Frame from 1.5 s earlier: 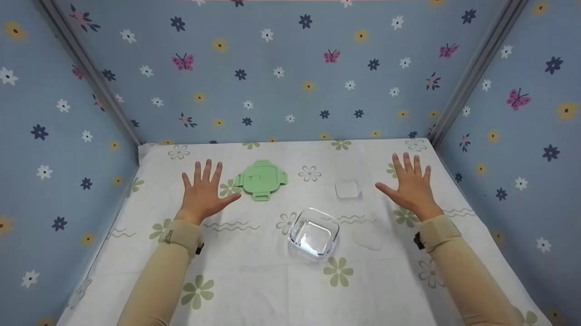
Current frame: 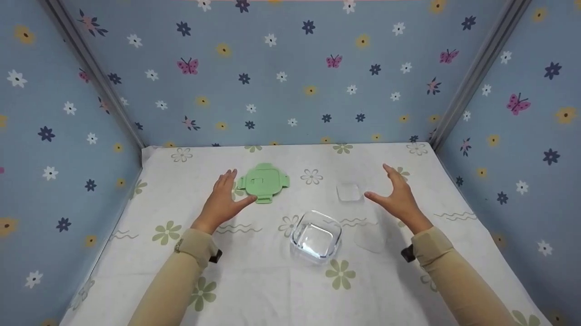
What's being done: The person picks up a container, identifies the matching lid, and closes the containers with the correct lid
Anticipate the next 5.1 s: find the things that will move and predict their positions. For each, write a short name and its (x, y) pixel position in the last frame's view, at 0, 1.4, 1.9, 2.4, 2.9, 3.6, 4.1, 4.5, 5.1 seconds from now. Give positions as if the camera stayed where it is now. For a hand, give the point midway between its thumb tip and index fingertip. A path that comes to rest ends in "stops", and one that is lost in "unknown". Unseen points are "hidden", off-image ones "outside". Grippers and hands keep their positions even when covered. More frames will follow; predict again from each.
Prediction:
left hand: (239, 179) (260, 191) (267, 194) (273, 197) (278, 202) (285, 210) (291, 217) (293, 220) (294, 221)
right hand: (368, 175) (349, 191) (344, 196) (341, 199) (337, 205) (332, 215) (330, 221) stops

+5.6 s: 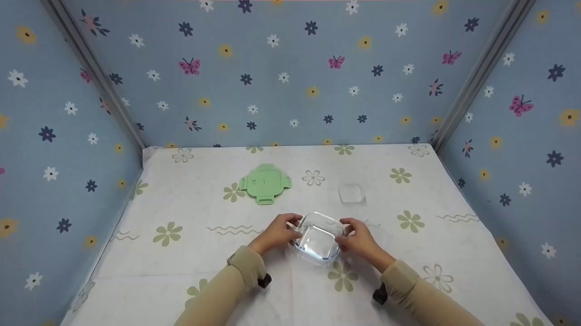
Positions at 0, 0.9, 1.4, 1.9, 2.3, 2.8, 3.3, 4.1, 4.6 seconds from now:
left hand: (296, 223) (290, 227) (289, 227) (289, 227) (289, 228) (289, 226) (281, 212) (263, 195) (255, 189)
right hand: (332, 227) (325, 220) stops

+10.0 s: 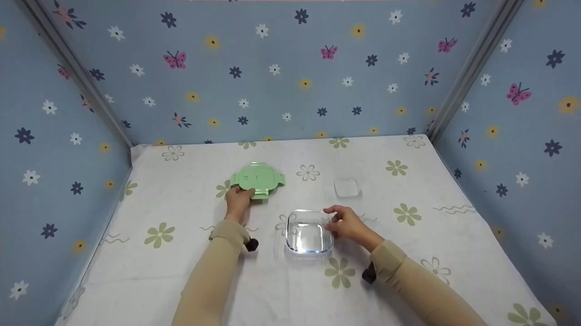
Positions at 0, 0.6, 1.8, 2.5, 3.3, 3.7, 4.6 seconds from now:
green lid with locking flaps: (258, 179) (258, 182) (264, 179) (263, 179) (265, 176) (271, 175) (283, 177)
left hand: (242, 183) (244, 185) (249, 182) (248, 182) (247, 179) (253, 180) (263, 182)
right hand: (318, 216) (318, 216) (318, 216) (318, 217) (318, 215) (318, 207) (316, 181)

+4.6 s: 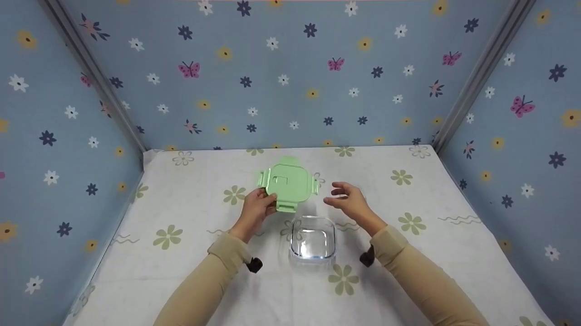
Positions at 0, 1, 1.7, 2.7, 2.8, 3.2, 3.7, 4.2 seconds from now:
green lid with locking flaps: (289, 183) (307, 189) (312, 193) (314, 211) (313, 213) (312, 215) (312, 223) (313, 230)
left hand: (270, 188) (287, 194) (290, 197) (285, 192) (286, 195) (286, 202) (286, 209) (287, 216)
right hand: (321, 187) (323, 182) (324, 186) (325, 201) (325, 202) (323, 205) (323, 214) (323, 220)

